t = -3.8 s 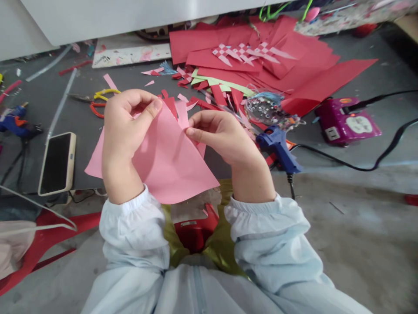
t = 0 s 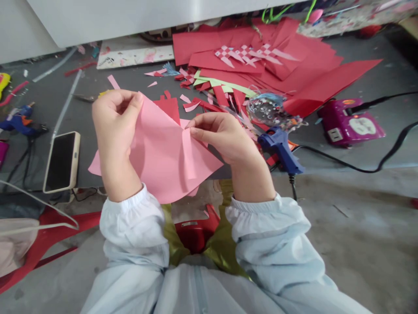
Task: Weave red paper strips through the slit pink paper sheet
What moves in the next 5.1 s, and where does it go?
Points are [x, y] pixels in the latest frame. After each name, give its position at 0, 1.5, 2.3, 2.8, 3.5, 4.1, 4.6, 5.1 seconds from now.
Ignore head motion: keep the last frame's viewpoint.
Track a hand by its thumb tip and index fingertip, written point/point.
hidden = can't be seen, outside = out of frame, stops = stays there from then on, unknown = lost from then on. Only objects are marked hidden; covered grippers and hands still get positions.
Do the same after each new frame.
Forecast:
pink paper sheet: [165, 155] [162, 153] [161, 153] [161, 152] [164, 120] [192, 106] [186, 95] [195, 85]
narrow pink paper strip: [188, 154] [199, 146] [207, 147] [195, 154] [207, 127] [222, 116] [189, 125] [187, 122]
left hand: [139, 99]/[143, 100] [133, 101]/[137, 102] [131, 100]/[133, 102] [130, 99]/[133, 101] unknown
right hand: [184, 137]/[188, 134] [186, 133]/[190, 133] [191, 136]/[195, 132] [192, 139]/[192, 138] [199, 119]/[201, 117] [201, 103]/[204, 108] [185, 117]/[189, 120] [188, 112]/[191, 116]

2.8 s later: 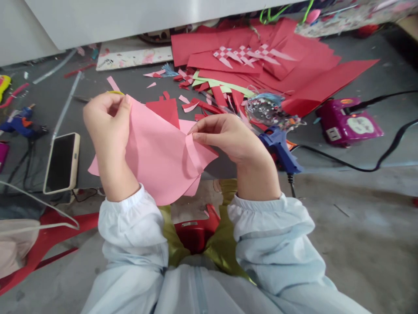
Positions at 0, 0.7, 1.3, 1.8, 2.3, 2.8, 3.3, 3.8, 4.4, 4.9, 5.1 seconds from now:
pink paper sheet: [160, 153] [162, 121] [190, 107] [184, 96] [193, 86] [192, 73] [189, 66] [200, 82] [195, 82] [202, 80] [203, 78]
narrow pink paper strip: [193, 154] [206, 127] [220, 117] [188, 126] [186, 123] [191, 120] [194, 118] [195, 120] [225, 106] [193, 135] [194, 136]
right hand: [191, 139]/[191, 138] [197, 120]/[200, 117] [199, 104]/[202, 109] [183, 118]/[187, 120] [186, 112]/[189, 117] [189, 110]/[189, 116] [187, 111]/[190, 116] [190, 104]/[194, 105] [198, 100]/[199, 112] [180, 127]/[187, 127] [183, 125]/[187, 124]

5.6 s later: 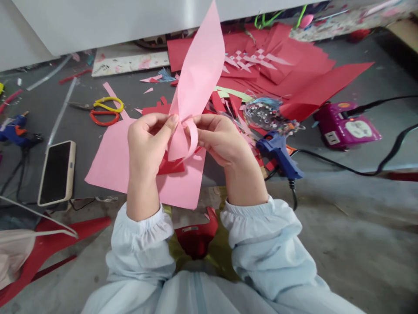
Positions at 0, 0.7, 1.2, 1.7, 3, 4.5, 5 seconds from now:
pink paper sheet: [196, 80] [191, 78] [188, 78] [187, 78] [177, 78] [174, 82] [172, 83]
narrow pink paper strip: [194, 138] [200, 139] [191, 141] [187, 145] [194, 149] [195, 144] [195, 146]
left hand: [182, 115]/[176, 124] [177, 114]/[173, 122] [173, 112]/[171, 121] [171, 111]/[167, 121] [162, 108]/[159, 119] [154, 108]/[153, 119] [149, 111]/[149, 120]
right hand: [182, 134]/[185, 130] [182, 131]/[184, 130] [180, 133]/[186, 131] [181, 136]/[182, 134] [178, 138]/[181, 135] [175, 139]/[181, 137] [174, 144]/[182, 137]

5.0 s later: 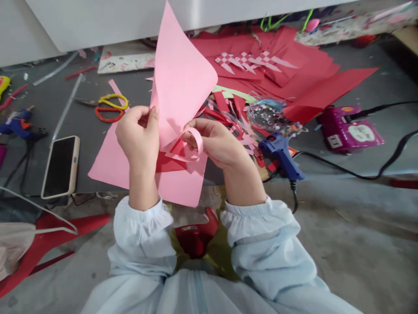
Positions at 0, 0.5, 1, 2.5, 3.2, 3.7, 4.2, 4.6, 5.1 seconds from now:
pink paper sheet: [178, 80] [165, 69] [147, 87] [158, 143] stops
narrow pink paper strip: [199, 144] [204, 137] [217, 130] [216, 119] [247, 107] [261, 104] [207, 120] [201, 110] [201, 105]
left hand: [154, 108]/[154, 117] [136, 103]/[139, 110] [132, 104]/[130, 107] [232, 126]/[224, 142] [229, 139]/[218, 146] [223, 148]/[217, 152] [210, 126]/[209, 130] [202, 117]/[201, 126] [205, 125]/[204, 122]
right hand: [179, 141]/[186, 135] [195, 136]/[193, 131] [206, 131]/[206, 126] [225, 107]/[223, 100] [260, 86]/[261, 90] [282, 84]/[287, 86] [208, 125]/[209, 121] [215, 118]/[200, 124] [219, 109]/[210, 120]

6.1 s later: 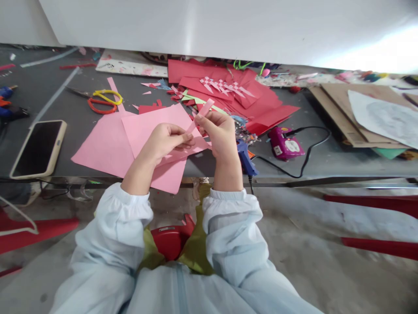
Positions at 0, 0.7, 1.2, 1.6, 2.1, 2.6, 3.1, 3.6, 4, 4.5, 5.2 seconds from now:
narrow pink paper strip: [199, 116] [199, 117] [200, 117] [200, 118] [200, 124] [197, 124] [197, 124] [197, 125] [197, 125] [197, 124] [194, 121]
left hand: [197, 135]/[194, 140] [195, 133]/[195, 142] [196, 139]/[197, 143] [196, 141]/[196, 145] [193, 144]/[194, 148] [191, 143]/[191, 147] [188, 145]/[189, 151] [190, 142]/[191, 148] [190, 143]/[192, 148] [189, 142]/[190, 148] [184, 138]/[187, 144]
right hand: [195, 116]/[201, 128] [194, 116]/[200, 127] [195, 117]/[201, 127] [198, 116]/[201, 124] [207, 110]/[209, 119] [207, 107]/[207, 118] [193, 117]/[199, 127] [197, 117]/[198, 124] [198, 118]/[198, 123] [193, 117]/[197, 125] [188, 121]/[187, 127]

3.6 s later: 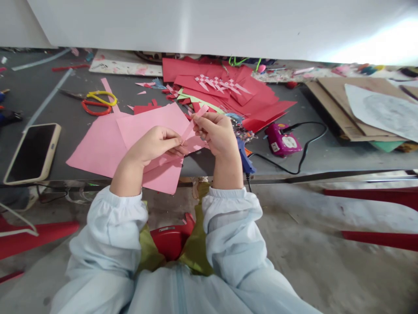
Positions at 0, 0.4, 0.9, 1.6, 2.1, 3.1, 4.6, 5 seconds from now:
narrow pink paper strip: [192, 125] [192, 124] [192, 123] [189, 121] [189, 120] [187, 127] [220, 97] [206, 128]
right hand: [192, 117]/[194, 123] [193, 117]/[193, 122] [188, 117]/[193, 125] [183, 121]/[182, 127] [181, 124]/[179, 126] [192, 112]/[191, 117] [225, 109]/[225, 109] [222, 112]/[224, 106]

